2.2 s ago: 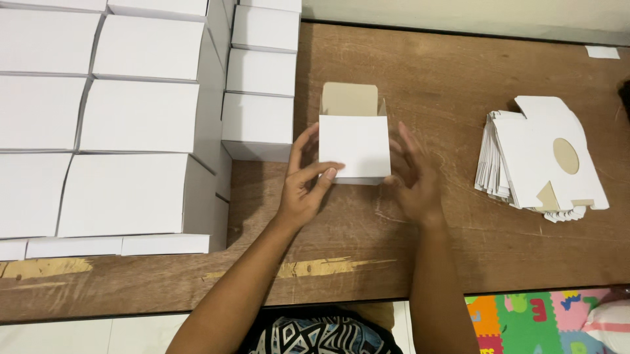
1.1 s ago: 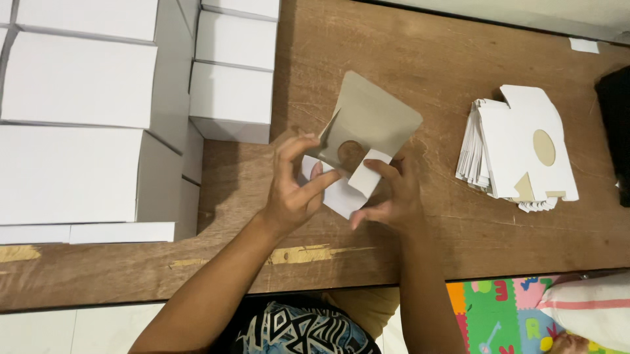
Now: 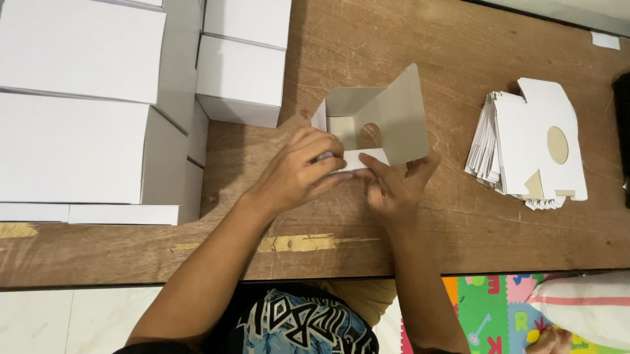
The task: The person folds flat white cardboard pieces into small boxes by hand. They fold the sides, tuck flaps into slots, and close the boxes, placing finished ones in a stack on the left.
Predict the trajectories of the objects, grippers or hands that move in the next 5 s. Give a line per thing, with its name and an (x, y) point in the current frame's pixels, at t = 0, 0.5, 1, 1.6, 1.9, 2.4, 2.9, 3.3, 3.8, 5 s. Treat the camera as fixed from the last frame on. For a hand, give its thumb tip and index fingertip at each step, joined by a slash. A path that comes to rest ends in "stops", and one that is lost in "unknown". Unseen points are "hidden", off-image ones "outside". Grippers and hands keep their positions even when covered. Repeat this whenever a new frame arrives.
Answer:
small white cardboard box: (356, 136) (358, 136) (360, 145) (375, 154) (376, 158) (380, 155) (376, 139) (375, 137) (370, 132) (372, 163)
left hand: (350, 174)/(343, 168) (352, 178)/(343, 181) (333, 153)/(328, 141) (360, 189)/(359, 173) (364, 184)/(356, 169) (354, 170)/(363, 163) (354, 159)/(355, 160) (350, 154)/(352, 157) (344, 149)/(344, 150) (356, 191)/(347, 136)
right hand: (358, 170)/(366, 157) (362, 164)/(375, 161) (401, 160)/(385, 158) (405, 160)/(410, 132) (395, 177)/(404, 161) (408, 153)/(408, 139) (357, 170)/(365, 161) (362, 164)/(366, 169) (398, 170)/(391, 147) (422, 194)/(397, 162)

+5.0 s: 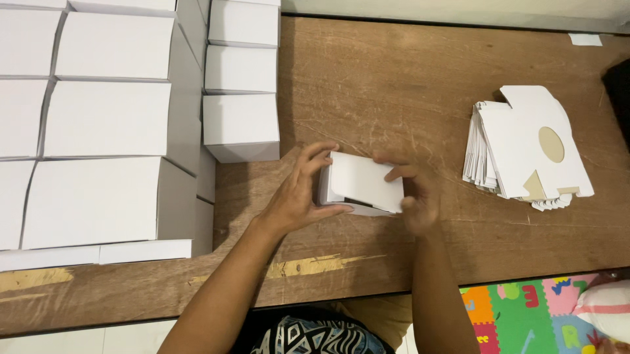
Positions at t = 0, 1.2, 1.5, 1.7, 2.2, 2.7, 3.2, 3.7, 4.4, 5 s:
small white cardboard box: (361, 184) (359, 185) (358, 188) (360, 191) (361, 197) (356, 195) (359, 196) (366, 194) (369, 194) (365, 191)
left hand: (350, 211)/(334, 163) (354, 195)/(353, 193) (364, 223)/(356, 171) (364, 224)/(352, 159) (359, 239)/(348, 165) (360, 232)/(347, 164) (361, 230)/(346, 165) (362, 233)/(349, 163) (359, 231)/(347, 164) (355, 199)/(358, 168)
right hand: (409, 207)/(385, 180) (370, 198)/(370, 187) (373, 214)/(370, 185) (366, 217)/(368, 192) (361, 220)/(358, 211) (350, 218)/(345, 209) (353, 236)/(345, 203) (373, 238)/(371, 209) (407, 216)/(391, 223) (383, 229)/(378, 219)

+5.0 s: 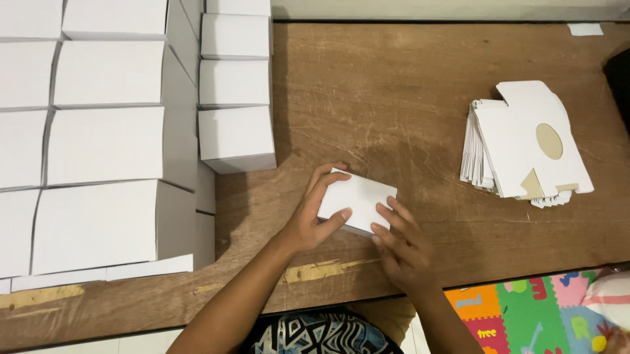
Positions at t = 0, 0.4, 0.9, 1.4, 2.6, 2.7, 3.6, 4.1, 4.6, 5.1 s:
small white cardboard box: (357, 202) (358, 202) (355, 202) (353, 197) (237, 183) (237, 182) (243, 184) stops
white cardboard box blank with oval window: (532, 142) (532, 142) (532, 142) (532, 142) (532, 142) (532, 142) (532, 142) (532, 142) (542, 134) (548, 128)
left hand: (349, 209)/(350, 178) (352, 215)/(349, 177) (350, 216)/(344, 172) (346, 199)/(331, 166) (275, 243)/(254, 217) (275, 239)/(250, 211) (426, 249)/(431, 219) (499, 242)/(517, 197) (497, 227)/(499, 179) (491, 219)/(486, 177)
right hand: (378, 237)/(372, 227) (381, 231)/(371, 227) (380, 238)/(382, 232) (370, 239)/(370, 233) (263, 207)/(238, 201) (258, 205)/(236, 198) (434, 209)/(428, 196) (500, 198)/(511, 181) (537, 178)/(534, 180) (588, 169)/(604, 169)

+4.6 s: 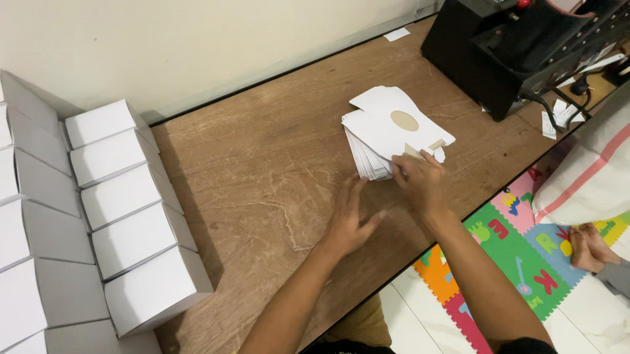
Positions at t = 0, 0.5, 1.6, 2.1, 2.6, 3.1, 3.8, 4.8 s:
white cardboard box blank with oval window: (396, 124) (392, 119) (289, 187) (278, 186) (291, 185) (294, 191) (299, 189) (285, 202)
left hand: (383, 214)/(367, 176) (377, 209)/(358, 179) (287, 331)/(261, 203) (245, 213)/(234, 187) (265, 224)/(245, 206) (269, 231)/(252, 216) (263, 234)/(247, 221) (199, 231)/(195, 235)
right hand: (395, 162)/(395, 164) (413, 143)/(419, 140) (265, 209)/(269, 211) (265, 215)/(287, 144) (273, 223)/(309, 153) (272, 229)/(314, 157) (271, 228)/(327, 168) (314, 205)/(314, 194)

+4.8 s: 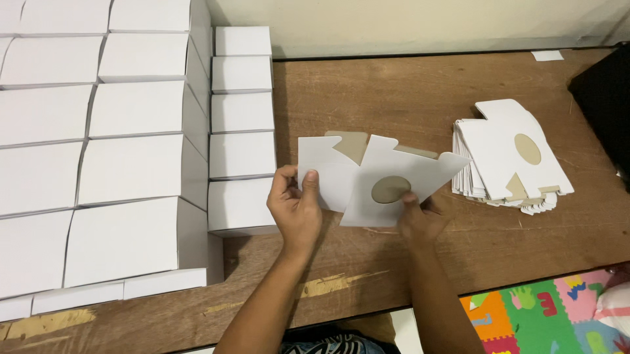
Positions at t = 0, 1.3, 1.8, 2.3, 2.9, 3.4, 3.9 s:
white cardboard box blank with oval window: (372, 180) (368, 181) (362, 176) (392, 178) (384, 187) (379, 181) (370, 172)
left hand: (312, 172)/(307, 174) (299, 172)/(309, 179) (289, 173)/(295, 171) (340, 239)/(344, 150) (345, 246)/(343, 146) (376, 214)/(339, 149) (350, 180)/(331, 147)
right hand: (408, 195)/(410, 184) (418, 171)/(413, 188) (406, 190)/(406, 177) (403, 207)/(410, 167) (395, 224)/(453, 174) (401, 254)/(419, 183) (422, 227)/(420, 177)

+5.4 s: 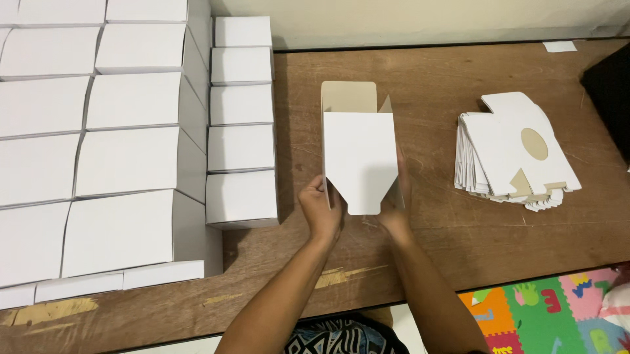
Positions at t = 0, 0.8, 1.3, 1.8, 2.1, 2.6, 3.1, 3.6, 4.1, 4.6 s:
white cardboard box blank with oval window: (360, 152) (358, 153) (360, 150) (359, 143) (379, 132) (395, 99) (378, 102) (379, 90) (338, 76) (353, 83)
left hand: (337, 178)/(340, 185) (339, 175)/(340, 177) (338, 177)/(343, 176) (343, 161)/(327, 156) (367, 144)/(328, 130) (390, 122)/(331, 88) (350, 115)/(323, 78) (378, 139)/(340, 92) (354, 125)/(309, 109) (378, 133)/(349, 134)
right hand: (360, 187)/(397, 142) (373, 171)/(396, 145) (364, 173)/(369, 164) (358, 195)/(392, 134) (427, 159)/(412, 111) (419, 129)/(434, 72) (403, 137)/(412, 102) (393, 113)/(427, 100) (383, 118)/(416, 38) (382, 107)/(376, 104)

